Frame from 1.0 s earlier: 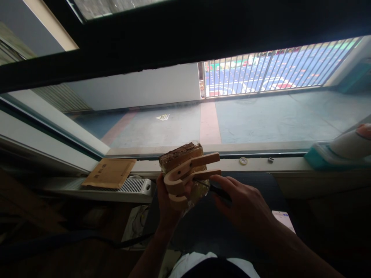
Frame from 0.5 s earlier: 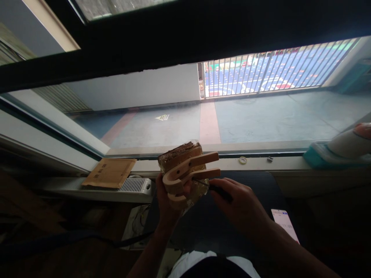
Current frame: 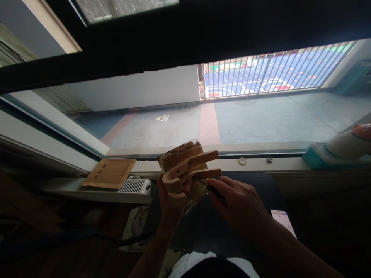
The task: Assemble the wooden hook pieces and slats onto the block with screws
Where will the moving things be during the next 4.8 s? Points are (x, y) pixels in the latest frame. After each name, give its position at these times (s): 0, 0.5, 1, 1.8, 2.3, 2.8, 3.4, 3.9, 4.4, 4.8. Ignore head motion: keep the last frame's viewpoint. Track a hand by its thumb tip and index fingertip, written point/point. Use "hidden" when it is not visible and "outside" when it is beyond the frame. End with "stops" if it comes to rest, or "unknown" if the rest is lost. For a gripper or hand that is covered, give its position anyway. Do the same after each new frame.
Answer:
tape-wrapped block with wooden hooks: (183, 174) (184, 175) (182, 175) (182, 175) (208, 199) (212, 212) (205, 213) (207, 214) stops
black-handled screwdriver: (214, 191) (213, 194) (217, 190) (214, 193) (220, 200) (214, 207) (208, 211) stops
left hand: (190, 180)/(172, 170) (191, 183)/(174, 171) (189, 181)/(170, 172) (189, 182)/(173, 174) (208, 195)/(198, 191) (209, 210)/(203, 207) (203, 225)/(206, 217) (204, 213)/(206, 214) stops
right hand: (212, 191)/(205, 185) (213, 193)/(206, 188) (213, 193)/(207, 185) (213, 195)/(206, 186) (220, 201)/(219, 202) (214, 209)/(216, 212) (208, 211)/(209, 209) (209, 212)/(211, 214) stops

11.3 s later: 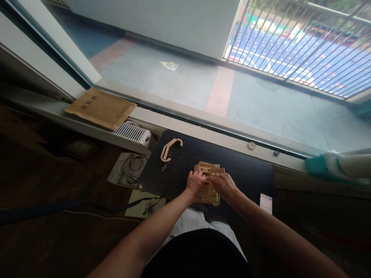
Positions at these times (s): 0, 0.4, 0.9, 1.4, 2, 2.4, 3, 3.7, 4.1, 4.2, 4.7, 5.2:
tape-wrapped block with wooden hooks: (208, 182) (207, 183) (208, 182) (208, 182) (209, 182) (208, 183) (208, 182) (208, 182) (208, 183) (208, 183) (208, 183) (220, 187)
left hand: (203, 178)/(204, 180) (203, 178)/(203, 180) (203, 179)/(203, 180) (203, 179)/(203, 180) (203, 179)/(203, 180) (203, 179)/(203, 180) (203, 179)/(203, 180) (203, 179)/(203, 180) (203, 179)/(203, 180) (203, 178)/(203, 180) (203, 179)/(203, 180) (215, 184)/(215, 184)
right hand: (214, 180)/(212, 184) (214, 179)/(212, 181) (215, 180)/(214, 183) (213, 180)/(212, 184) (212, 181)/(211, 185) (214, 180)/(214, 183) (215, 179)/(215, 182) (216, 181)/(216, 185) (213, 180)/(212, 183) (213, 179)/(212, 183) (212, 179)/(211, 182) (228, 187)/(225, 189)

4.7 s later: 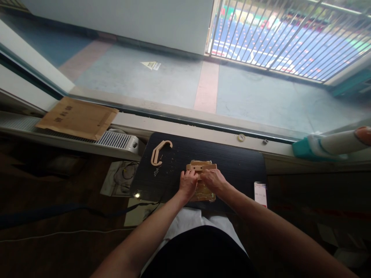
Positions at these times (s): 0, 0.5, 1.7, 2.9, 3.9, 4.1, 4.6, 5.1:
tape-wrapped block with wooden hooks: (202, 181) (214, 183) stops
left hand: (196, 177)/(197, 179) (209, 180)/(209, 181) (211, 186)/(213, 184) (212, 181)/(212, 183) stops
right hand: (204, 177)/(204, 180) (222, 182)/(219, 185) (225, 183)/(222, 185) stops

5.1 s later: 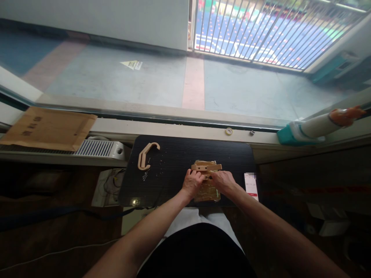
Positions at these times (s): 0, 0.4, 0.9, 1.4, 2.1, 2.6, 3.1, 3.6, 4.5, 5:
black-handled screwdriver: (210, 178) (215, 178) (220, 178) (216, 182) (213, 179) (212, 176) (209, 176) (210, 176) (211, 176) hidden
left hand: (202, 178)/(203, 180) (202, 179)/(203, 180) (194, 183)/(194, 173) (193, 181)/(194, 176) (197, 180)/(199, 174) (200, 178)/(200, 178) stops
right hand: (213, 177)/(212, 179) (212, 177)/(211, 180) (220, 180)/(217, 178) (218, 184)/(215, 182) (216, 181)/(213, 181) (215, 177)/(214, 178) (212, 176)/(212, 179) (212, 177)/(211, 179) (214, 177)/(213, 179) (211, 178)/(210, 181)

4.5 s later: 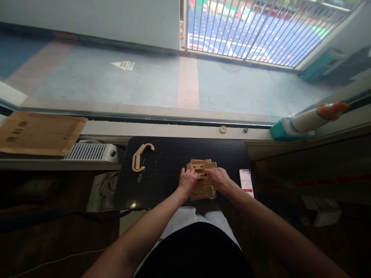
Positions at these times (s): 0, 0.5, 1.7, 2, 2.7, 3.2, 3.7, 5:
black-handled screwdriver: (206, 175) hidden (215, 186) (214, 178) (211, 188) (210, 185) (206, 182) (208, 185)
left hand: (195, 176)/(196, 178) (195, 176)/(196, 178) (199, 160)/(199, 159) (197, 170)/(192, 168) (198, 176)/(196, 162) (202, 173)/(203, 172) stops
right hand: (209, 175)/(208, 177) (206, 177)/(205, 180) (217, 188)/(214, 186) (215, 181)/(212, 180) (213, 191)/(212, 192) (213, 190)/(211, 192) (211, 187)/(209, 189) (211, 187)/(210, 190)

